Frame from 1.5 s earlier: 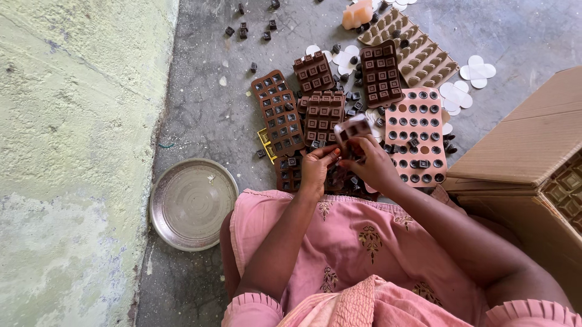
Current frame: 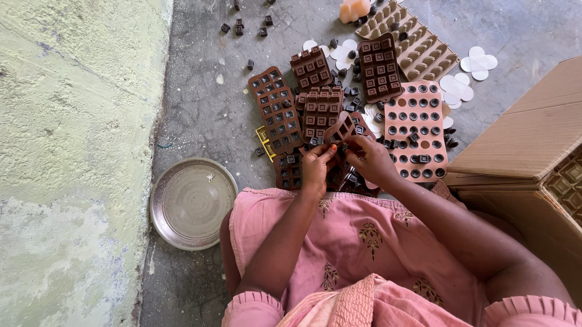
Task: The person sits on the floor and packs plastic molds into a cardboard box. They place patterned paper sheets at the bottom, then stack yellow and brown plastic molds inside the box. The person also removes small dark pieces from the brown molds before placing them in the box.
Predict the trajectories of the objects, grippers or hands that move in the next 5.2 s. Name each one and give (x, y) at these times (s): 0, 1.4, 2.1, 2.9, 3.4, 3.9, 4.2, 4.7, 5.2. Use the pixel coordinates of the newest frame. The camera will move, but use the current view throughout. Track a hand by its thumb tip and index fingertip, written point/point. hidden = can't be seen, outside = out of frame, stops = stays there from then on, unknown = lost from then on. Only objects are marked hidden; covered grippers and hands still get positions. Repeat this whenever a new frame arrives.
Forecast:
brown square-cavity mold: (343, 134) (340, 135) (332, 134) (345, 142) (335, 131) (332, 136) (335, 137) (325, 129) (336, 131)
left hand: (333, 147)/(336, 145) (341, 149)/(335, 143) (331, 145)/(326, 137) (335, 145)/(335, 143) (337, 147)/(336, 143) (327, 144)/(326, 138) (323, 140)/(325, 134) (335, 147)/(327, 138) (334, 150)/(334, 142)
right hand: (348, 153)/(348, 142) (345, 159)/(347, 144) (352, 147)/(357, 137) (359, 145)/(371, 129) (339, 162)/(346, 147) (353, 152)/(359, 142) (349, 169)/(351, 148) (347, 164)/(342, 143) (343, 166)/(344, 142)

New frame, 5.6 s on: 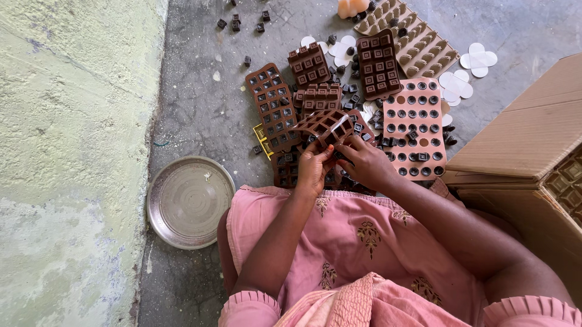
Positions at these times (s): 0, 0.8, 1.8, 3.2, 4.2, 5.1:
brown square-cavity mold: (327, 128) (328, 132) (366, 134) (550, 150) (565, 164) (565, 164)
left hand: (331, 147)/(329, 138) (327, 145)/(328, 137) (349, 175)/(343, 139) (574, 185)/(579, 159) outside (305, 130)/(298, 128)
right hand: (338, 164)/(338, 143) (357, 143)/(372, 127) (380, 132)/(385, 120) (574, 168)/outside outside (362, 134)/(372, 128)

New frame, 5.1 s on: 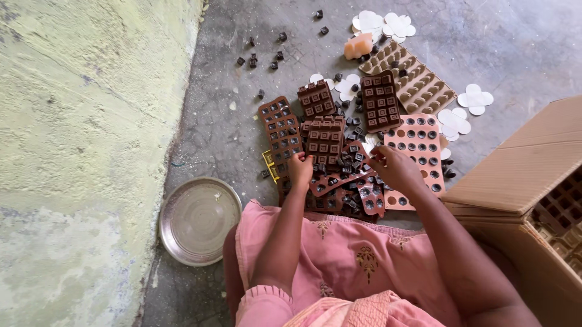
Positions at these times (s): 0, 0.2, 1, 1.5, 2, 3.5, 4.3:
brown square-cavity mold: (324, 142) (324, 142) (322, 141) (351, 163) (357, 150) (353, 149) (352, 147)
left hand: (311, 156)/(304, 154) (312, 155)/(304, 148) (303, 156)/(309, 146) (333, 152)/(335, 141) (347, 155)/(350, 150) (349, 156)/(345, 149) (341, 151)/(341, 146)
right hand: (367, 162)/(376, 155) (365, 167)/(372, 158) (366, 165)/(372, 157) (363, 171)/(370, 137) (356, 168)/(368, 152) (351, 171)/(364, 152) (349, 175)/(357, 156)

